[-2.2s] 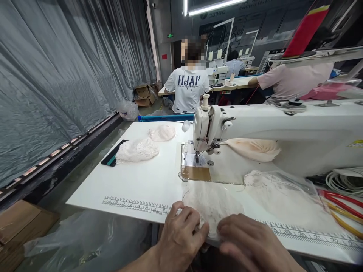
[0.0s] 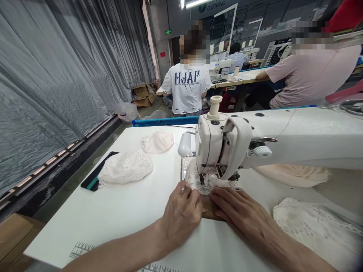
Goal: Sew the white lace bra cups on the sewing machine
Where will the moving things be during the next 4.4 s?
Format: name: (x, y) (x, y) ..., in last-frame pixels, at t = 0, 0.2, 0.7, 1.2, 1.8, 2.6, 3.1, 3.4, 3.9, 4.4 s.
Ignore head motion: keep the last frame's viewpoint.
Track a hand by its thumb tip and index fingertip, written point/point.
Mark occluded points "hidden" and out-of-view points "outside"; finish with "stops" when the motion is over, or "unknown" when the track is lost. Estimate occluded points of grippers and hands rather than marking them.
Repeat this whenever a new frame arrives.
white lace bra cup: (203, 178) (203, 178) (197, 171) (183, 181) hidden outside outside outside outside outside
white lace bra cup with sheer mesh: (319, 233) (319, 233) (319, 233) (319, 233) (319, 233) (298, 216) hidden outside outside outside
left hand: (205, 201)/(198, 204) (203, 198)/(197, 202) (191, 182)/(192, 185) (163, 191)/(168, 201) unknown
right hand: (220, 205)/(210, 202) (221, 204)/(211, 200) (219, 204)/(210, 193) (189, 229)/(177, 215) unknown

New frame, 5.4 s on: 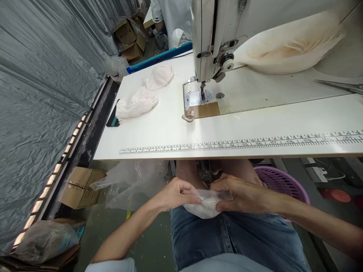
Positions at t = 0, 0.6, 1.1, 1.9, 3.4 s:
white lace bra cup with sheer mesh: (207, 204) (211, 206) (209, 205) (206, 204) (219, 205)
left hand: (203, 202)/(201, 203) (205, 208)/(206, 204) (204, 209)/(204, 204) (205, 204)/(201, 201) (200, 208)/(196, 209)
right hand: (217, 207)/(224, 205) (222, 213)/(220, 210) (218, 209)/(219, 209) (215, 202)/(219, 206) unknown

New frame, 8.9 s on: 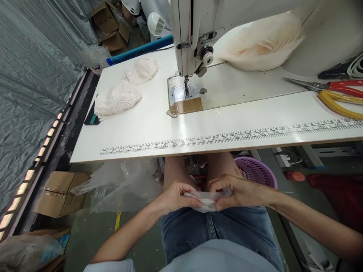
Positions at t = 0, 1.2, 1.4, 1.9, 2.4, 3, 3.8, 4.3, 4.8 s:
white lace bra cup: (206, 201) (207, 201) (209, 202) (209, 199) (204, 193) (207, 195) (206, 195) (207, 200) (205, 197)
white lace bra cup with sheer mesh: (208, 201) (208, 201) (210, 202) (211, 199) (207, 193) (209, 194) (208, 195) (209, 200) (207, 196)
left hand: (205, 207)/(202, 202) (205, 206)/(202, 203) (207, 207)/(203, 204) (209, 203)/(204, 199) (206, 203)/(202, 190) (200, 196)/(201, 197) (206, 199)/(204, 198) (204, 196)/(203, 200) (206, 206)/(203, 197)
right hand: (215, 209)/(216, 208) (216, 206)/(216, 207) (220, 205)/(221, 208) (215, 202)/(220, 204) (211, 195)/(217, 199) (211, 197)/(219, 200) (209, 196)/(224, 199) (209, 202)/(215, 204) (208, 199)/(216, 203)

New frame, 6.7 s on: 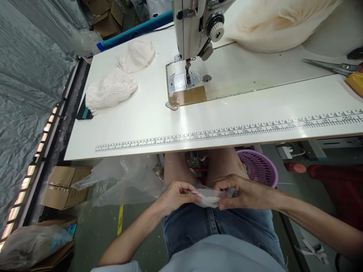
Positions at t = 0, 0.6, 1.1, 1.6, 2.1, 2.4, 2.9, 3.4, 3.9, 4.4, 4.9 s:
white lace bra cup: (208, 197) (208, 197) (206, 199) (202, 199) (205, 199) stops
white lace bra cup with sheer mesh: (209, 197) (209, 197) (207, 199) (203, 199) (207, 199) stops
left hand: (204, 200)/(202, 197) (209, 199)/(206, 199) (206, 207)/(203, 202) (203, 201)/(201, 198) (201, 205)/(196, 202) (202, 203)/(199, 198) (203, 203)/(199, 199) (200, 199)/(201, 201) (200, 211)/(201, 202) (208, 209)/(207, 203) (207, 204)/(203, 200)
right hand: (217, 207)/(221, 205) (213, 200)/(218, 202) (210, 204)/(214, 207) (210, 205)/(212, 203) (222, 202)/(221, 205) (216, 205)/(219, 207) (216, 204)/(219, 209) (216, 200)/(219, 208) (218, 201)/(219, 208) (216, 202)/(217, 210) (214, 209)/(215, 206)

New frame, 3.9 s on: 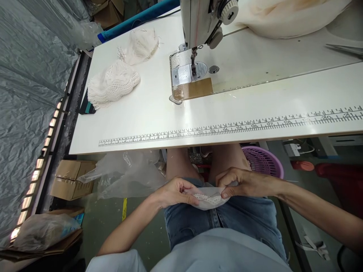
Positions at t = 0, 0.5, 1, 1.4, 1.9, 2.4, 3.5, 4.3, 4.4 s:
left hand: (203, 207)/(205, 198) (212, 205)/(211, 198) (211, 200)/(207, 196) (211, 198)/(207, 194) (209, 198)/(205, 195) (210, 200)/(206, 196) (212, 199)/(209, 198) (204, 205)/(207, 195) (204, 205)/(208, 192)
right hand: (222, 197)/(223, 204) (221, 199)/(221, 206) (218, 205)/(219, 202) (218, 199)/(221, 199) (212, 198)/(219, 201) (218, 200)/(219, 203) (222, 200)/(229, 209) (222, 200)/(227, 206) (223, 200)/(227, 206)

